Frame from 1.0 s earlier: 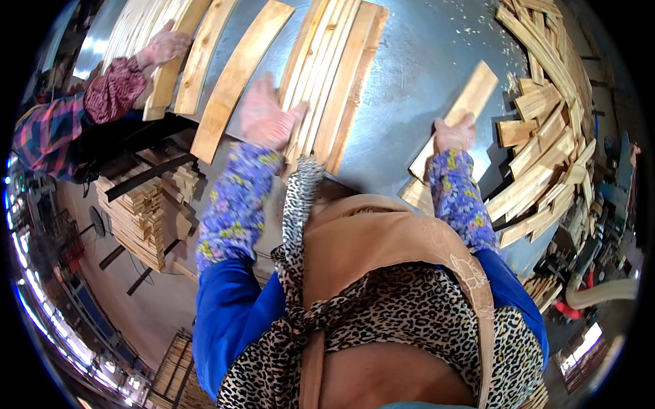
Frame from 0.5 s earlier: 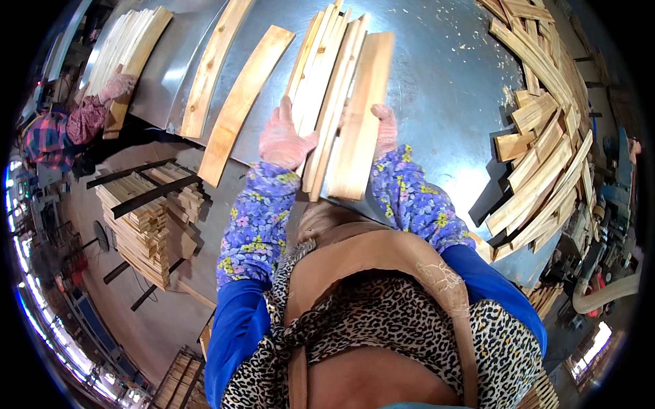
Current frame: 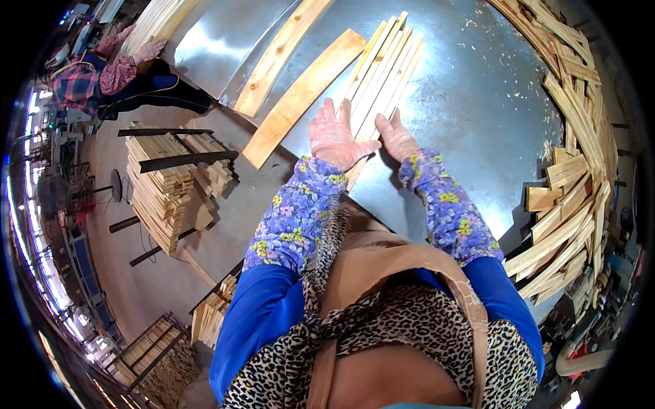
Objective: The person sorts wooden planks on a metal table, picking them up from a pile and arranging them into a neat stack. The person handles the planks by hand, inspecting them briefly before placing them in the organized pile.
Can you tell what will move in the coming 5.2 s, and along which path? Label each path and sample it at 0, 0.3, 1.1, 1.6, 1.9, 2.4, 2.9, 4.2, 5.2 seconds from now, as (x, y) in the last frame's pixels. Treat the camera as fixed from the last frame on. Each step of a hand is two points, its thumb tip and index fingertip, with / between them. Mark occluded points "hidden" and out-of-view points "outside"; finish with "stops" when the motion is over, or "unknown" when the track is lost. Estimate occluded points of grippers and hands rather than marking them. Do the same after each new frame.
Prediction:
stack of wooden planks: (377, 87) (353, 99) stops
pale wooden plank: (392, 97) (499, 191) (499, 191) (499, 191) hidden hidden hidden hidden hidden
wide rough wooden plank: hidden (553, 248) (489, 205) (365, 129) (370, 119) (371, 99) hidden hidden hidden
narrow wooden plank: (492, 281) (492, 281) (472, 272) (461, 200) (432, 144) (414, 132) (377, 103) hidden hidden
broad tan wooden plank: hidden hidden hidden hidden (493, 170) (493, 170) (493, 170) (493, 170) (389, 86)
knotted yellow wooden plank: hidden hidden hidden hidden hidden (574, 208) (574, 208) (466, 145) (410, 96)
brownish wooden plank: hidden hidden hidden hidden hidden hidden (519, 190) (440, 112) (383, 90)
long pale wooden plank: hidden hidden (501, 103) (501, 103) (501, 103) (501, 103) (501, 103) (501, 103) (485, 89)
left hand: (374, 146)/(339, 101) (355, 169)/(335, 126) (479, 210)/(471, 200) (358, 147)/(348, 140) (414, 175)/(406, 156) (352, 149)/(353, 123) (405, 178)/(407, 144) (427, 179)/(434, 170) (357, 158)/(371, 130)
right hand: (377, 112)/(383, 109) (472, 213)/(485, 203) (436, 255)/(455, 237) (464, 239)/(476, 218) (411, 150)/(426, 143) (393, 137)/(400, 133) (501, 195)/(510, 194) (441, 162)/(436, 150) (451, 142)/(475, 134)

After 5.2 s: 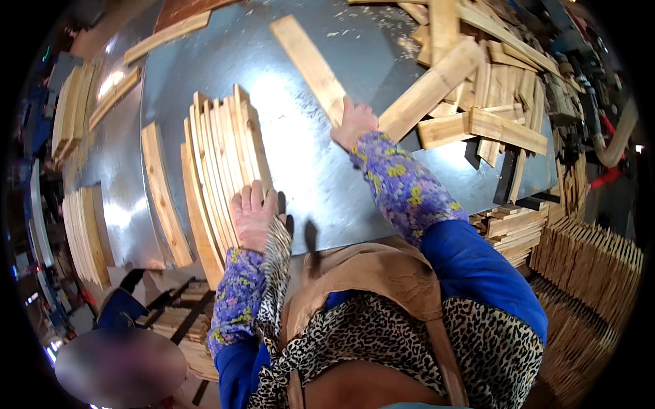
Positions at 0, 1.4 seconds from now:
long pale wooden plank: (311, 70) (540, 221)
smooth wooden plank: (430, 90) (490, 103)
left hand: (281, 218)/(269, 190) (475, 129)/(476, 95)
right hand: (336, 130)/(348, 103) (513, 219)/(511, 226)

